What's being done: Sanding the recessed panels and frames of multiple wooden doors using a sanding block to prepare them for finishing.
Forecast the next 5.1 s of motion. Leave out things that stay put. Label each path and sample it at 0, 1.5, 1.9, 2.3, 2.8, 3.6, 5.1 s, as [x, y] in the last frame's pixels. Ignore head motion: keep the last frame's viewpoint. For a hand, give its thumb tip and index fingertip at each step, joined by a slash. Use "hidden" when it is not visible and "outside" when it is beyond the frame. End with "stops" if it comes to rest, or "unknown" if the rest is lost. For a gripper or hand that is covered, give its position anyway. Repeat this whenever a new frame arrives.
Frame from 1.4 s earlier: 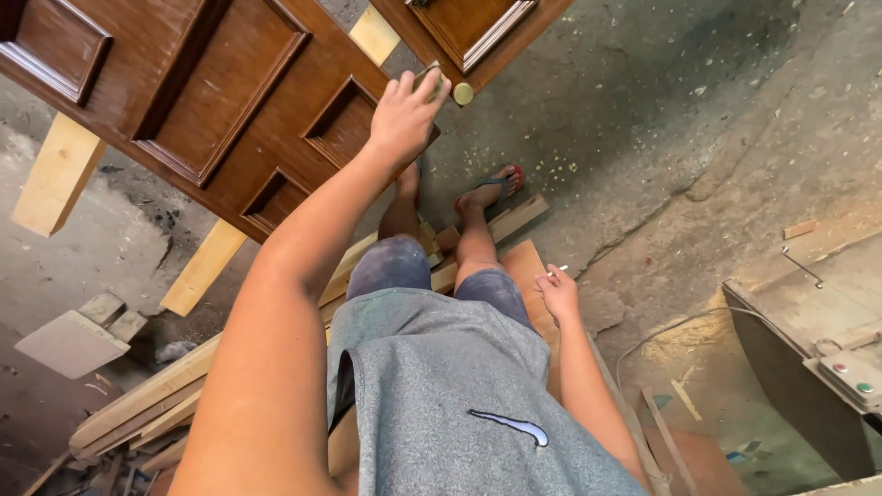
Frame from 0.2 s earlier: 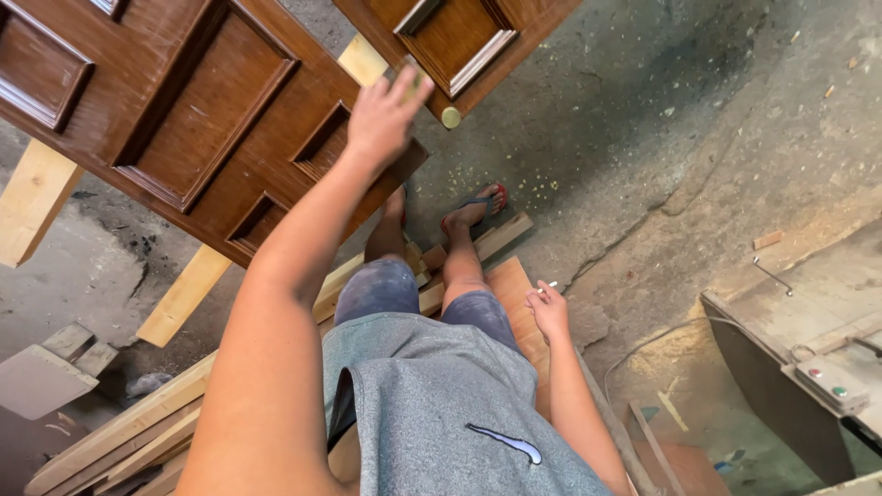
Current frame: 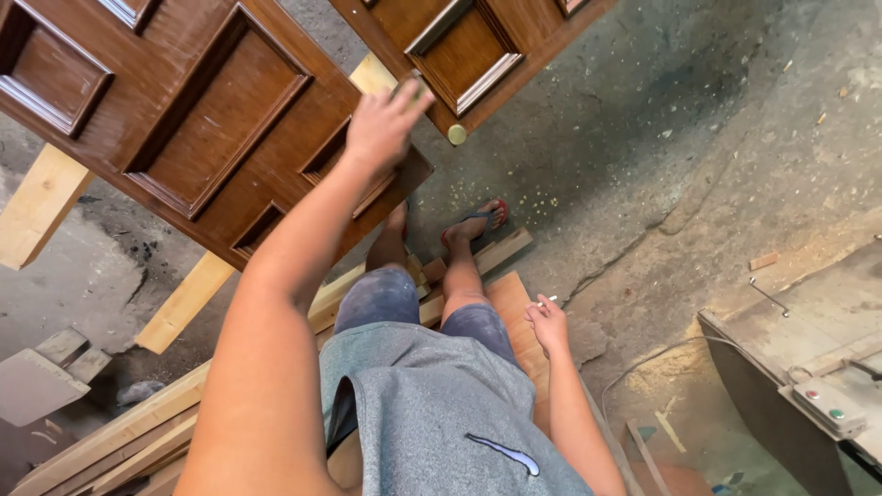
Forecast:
folded yellow and grey sandpaper: [409, 87] outside outside outside outside [381, 13] outside
white cigarette: [547, 300] [550, 296] [579, 296] [553, 281] [547, 286] [542, 279] [631, 213]
left hand: [394, 123]/[433, 92] [423, 31]/outside [465, 60]/outside [469, 64]/outside [482, 62]/outside [422, 107]/[415, 19] outside
right hand: [529, 305]/[538, 295] [533, 298]/[539, 291] [560, 298]/[568, 290] [539, 284]/[547, 277] [530, 284]/[540, 280] [526, 278]/[536, 273] [619, 214]/[618, 212]

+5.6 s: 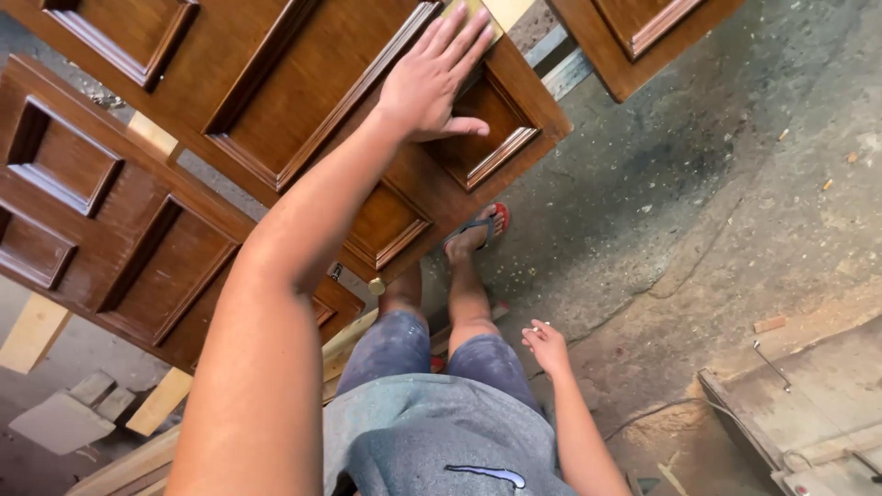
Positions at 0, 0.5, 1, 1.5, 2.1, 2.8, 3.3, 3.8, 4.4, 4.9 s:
folded yellow and grey sandpaper: [466, 25] [460, 24] [450, 28] [358, 133] [516, 316] [671, 315] [630, 337] [464, 166] [454, 133] [446, 129]
white cigarette: [540, 327] [544, 321] [556, 324] [581, 321] [648, 253] [705, 237] [706, 231] [775, 164] [843, 99] [806, 128]
left hand: [495, 136]/[493, 29] [483, 149]/[483, 38] [473, 138]/[471, 42] [354, 180]/[375, 131] [508, 304]/[515, 286] [672, 332]/[650, 298] [634, 356]/[634, 311] [479, 178]/[472, 146] [476, 140]/[459, 117] [467, 140]/[448, 109]
right hand: [525, 329]/[530, 321] [529, 324]/[539, 315] [544, 322]/[554, 316] [570, 318]/[581, 313] [624, 279]/[627, 243] [698, 293]/[704, 250] [679, 290]/[684, 241] [863, 196]/[846, 195] [830, 114]/[819, 101] [794, 139]/[784, 130]

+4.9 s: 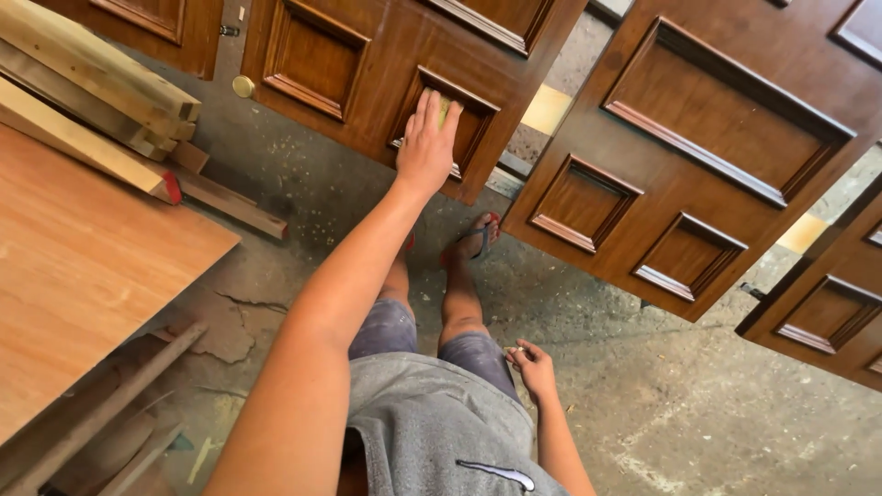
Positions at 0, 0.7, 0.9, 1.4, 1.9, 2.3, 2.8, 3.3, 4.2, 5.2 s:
folded yellow and grey sandpaper: [438, 110] [451, 128] [455, 124] [445, 127] [447, 108] [445, 106] [429, 130] [459, 115] [466, 116] [425, 140]
white cigarette: [521, 350] [529, 344] [529, 340] [521, 340] [520, 332] [517, 333] [518, 330] [505, 333] [487, 340] [504, 297]
left hand: [436, 133]/[455, 106] [459, 154]/[471, 131] [464, 148]/[474, 127] [448, 157]/[464, 127] [441, 142]/[468, 111] [430, 142]/[465, 109] [410, 166]/[439, 132] [439, 140]/[469, 132] [442, 133]/[470, 132] [396, 166]/[432, 145]
right hand: [513, 348]/[516, 341] [522, 343]/[527, 338] [520, 338]/[527, 333] [522, 336]/[524, 331] [518, 330]/[521, 325] [514, 329]/[516, 325] [515, 328]/[517, 323] [502, 331]/[504, 327] [485, 335]/[489, 332] [498, 303]/[497, 300]

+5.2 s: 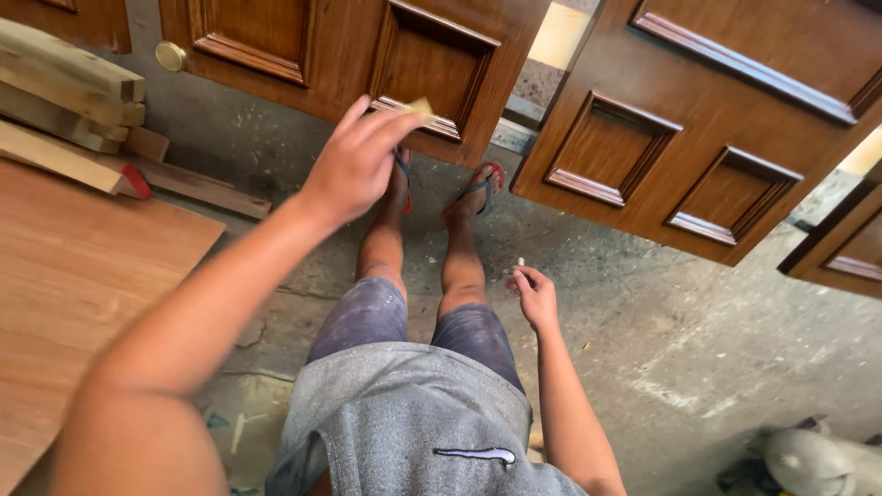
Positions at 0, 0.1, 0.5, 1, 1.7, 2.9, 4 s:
folded yellow and grey sandpaper: [416, 110] [401, 179] [451, 286] [417, 246] [464, 90] [429, 75] [403, 93]
white cigarette: [521, 265] [507, 255] [436, 235] [398, 224] [356, 213] [365, 213] [369, 215]
left hand: [385, 146]/[426, 116] [374, 194]/[402, 156] [437, 294]/[456, 239] [406, 251]/[400, 213] [370, 244]/[371, 213] [388, 245]/[377, 216] [393, 249]/[381, 219]
right hand: [515, 272]/[513, 268] [503, 264]/[498, 259] [458, 251]/[458, 206] [411, 254]/[421, 247] [452, 98]/[480, 75] [422, 77]/[432, 65] [399, 88]/[410, 91]

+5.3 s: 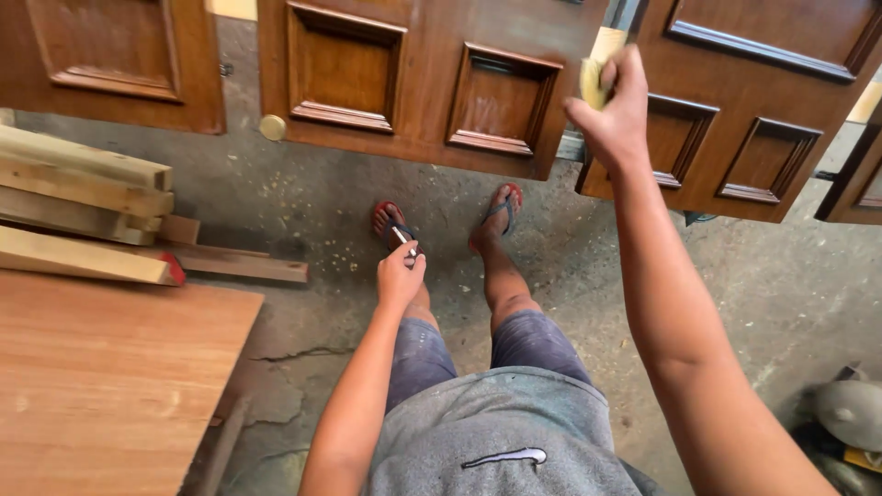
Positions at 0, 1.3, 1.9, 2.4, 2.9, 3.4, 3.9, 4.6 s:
folded yellow and grey sandpaper: [594, 83] outside outside outside outside outside outside outside
white cigarette: [404, 241] [324, 202] hidden hidden hidden hidden hidden hidden
left hand: [421, 256]/[418, 243] [335, 199]/[328, 199] [350, 199]/[344, 203] [349, 199]/[344, 195] [348, 200]/[343, 202] [351, 199]/[345, 207] [359, 193]/[347, 196] [364, 197]/[353, 204]
right hand: [571, 100]/[615, 86] outside outside outside outside outside outside outside

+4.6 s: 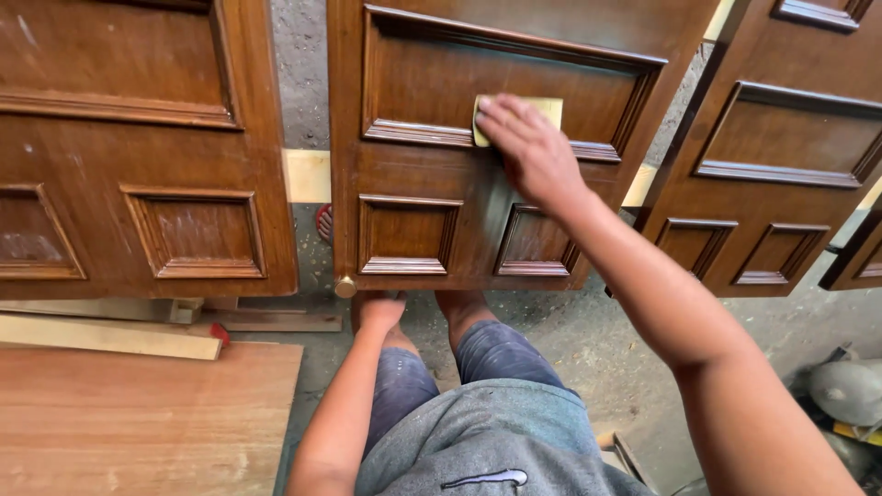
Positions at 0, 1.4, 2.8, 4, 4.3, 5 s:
folded yellow and grey sandpaper: [518, 120] [546, 99] [592, 122] [521, 79] [499, 92] [453, 103]
left hand: [408, 292]/[395, 291] [395, 305]/[374, 315] [409, 306]/[384, 318] [418, 305]/[402, 311] [419, 304]/[405, 313] [427, 303]/[412, 317]
right hand: [510, 136]/[476, 114] [528, 136]/[545, 83] [581, 154]/[593, 118] [490, 89]/[538, 51] [467, 109]/[523, 79] [427, 117]/[467, 81]

